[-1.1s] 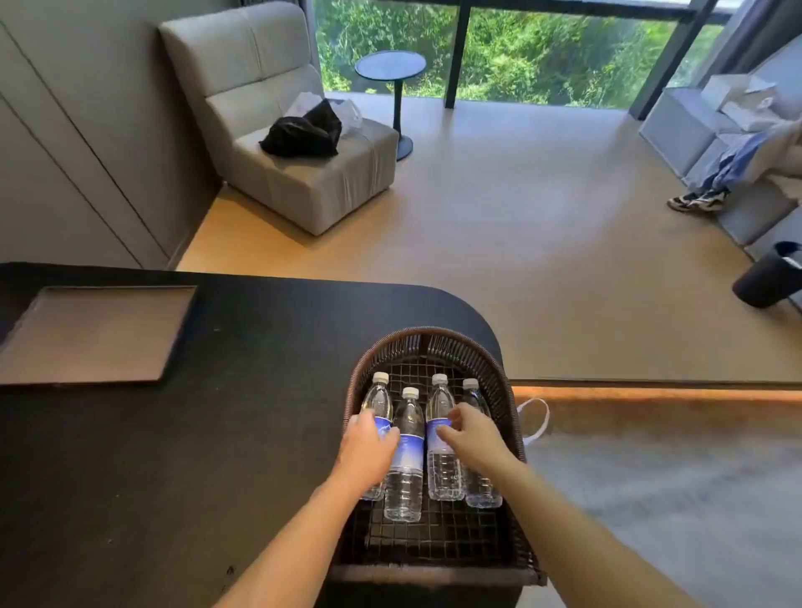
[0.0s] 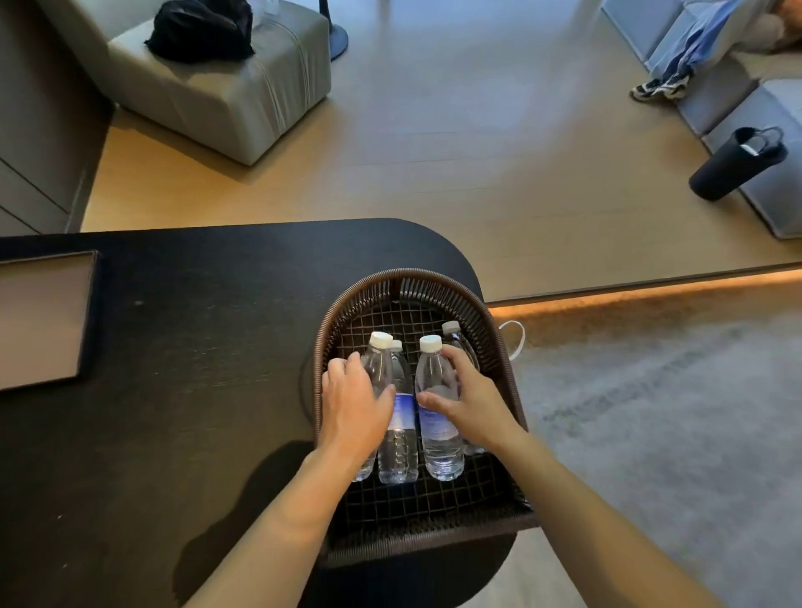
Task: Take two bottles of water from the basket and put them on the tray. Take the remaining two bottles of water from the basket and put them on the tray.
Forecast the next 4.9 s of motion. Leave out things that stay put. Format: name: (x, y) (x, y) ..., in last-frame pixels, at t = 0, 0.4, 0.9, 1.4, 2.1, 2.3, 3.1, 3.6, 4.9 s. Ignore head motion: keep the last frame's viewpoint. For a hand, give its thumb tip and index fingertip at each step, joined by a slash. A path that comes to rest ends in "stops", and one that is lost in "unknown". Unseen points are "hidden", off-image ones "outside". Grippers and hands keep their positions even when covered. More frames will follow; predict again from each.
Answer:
clear water bottle with blue label: (372, 401) (357, 449) (205, 545) outside outside outside outside outside outside
clear water bottle with blue label: (437, 409) (443, 453) (310, 550) (62, 516) outside outside outside outside outside
left hand: (389, 385)/(366, 363) (383, 465)/(354, 410) (222, 596)/(166, 511) outside outside outside outside outside (320, 522)/(310, 509)
right hand: (419, 400)/(434, 351) (421, 468)/(451, 411) (276, 583)/(312, 510) outside/(47, 465) outside outside outside outside (392, 522)/(418, 493)

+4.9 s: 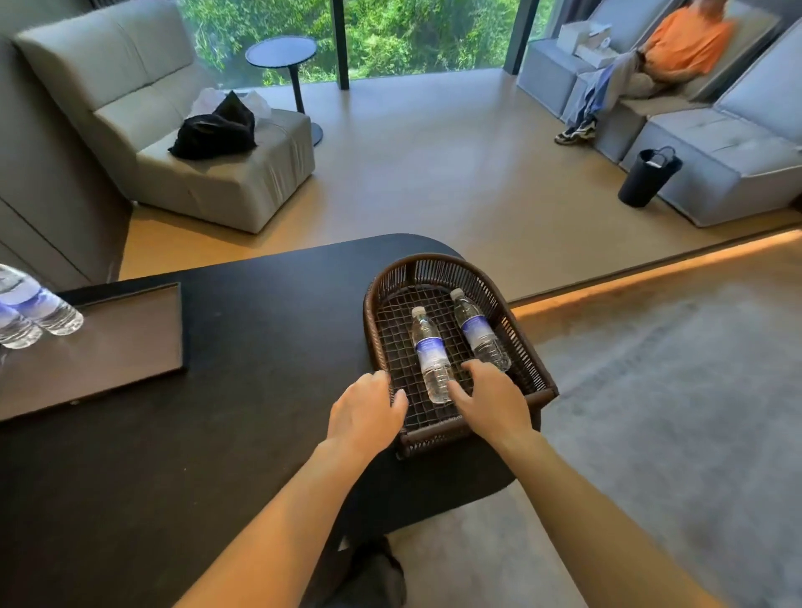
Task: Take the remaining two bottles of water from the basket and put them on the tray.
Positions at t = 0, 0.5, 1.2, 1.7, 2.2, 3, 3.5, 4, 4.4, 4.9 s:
clear water bottle with blue label: (431, 355) (431, 355) (427, 355) (423, 355) (425, 352) (345, 394) (128, 434) outside outside outside
clear water bottle with blue label: (479, 331) (479, 331) (464, 338) (454, 342) (468, 346) (422, 376) (230, 402) (71, 359) (17, 335) (4, 326)
left hand: (402, 385)/(391, 386) (434, 331)/(416, 331) (432, 328)/(411, 329) (432, 328)/(412, 330) (435, 341)/(420, 321) (373, 395)/(339, 350) (164, 426)/(119, 397) (7, 383)/outside outside outside
right hand: (449, 379)/(461, 368) (472, 326)/(482, 324) (447, 315)/(462, 307) (435, 321)/(448, 315) (458, 341)/(460, 318) (406, 389)/(428, 341) (211, 417)/(228, 365) (43, 371)/(63, 327) outside/(8, 306) outside

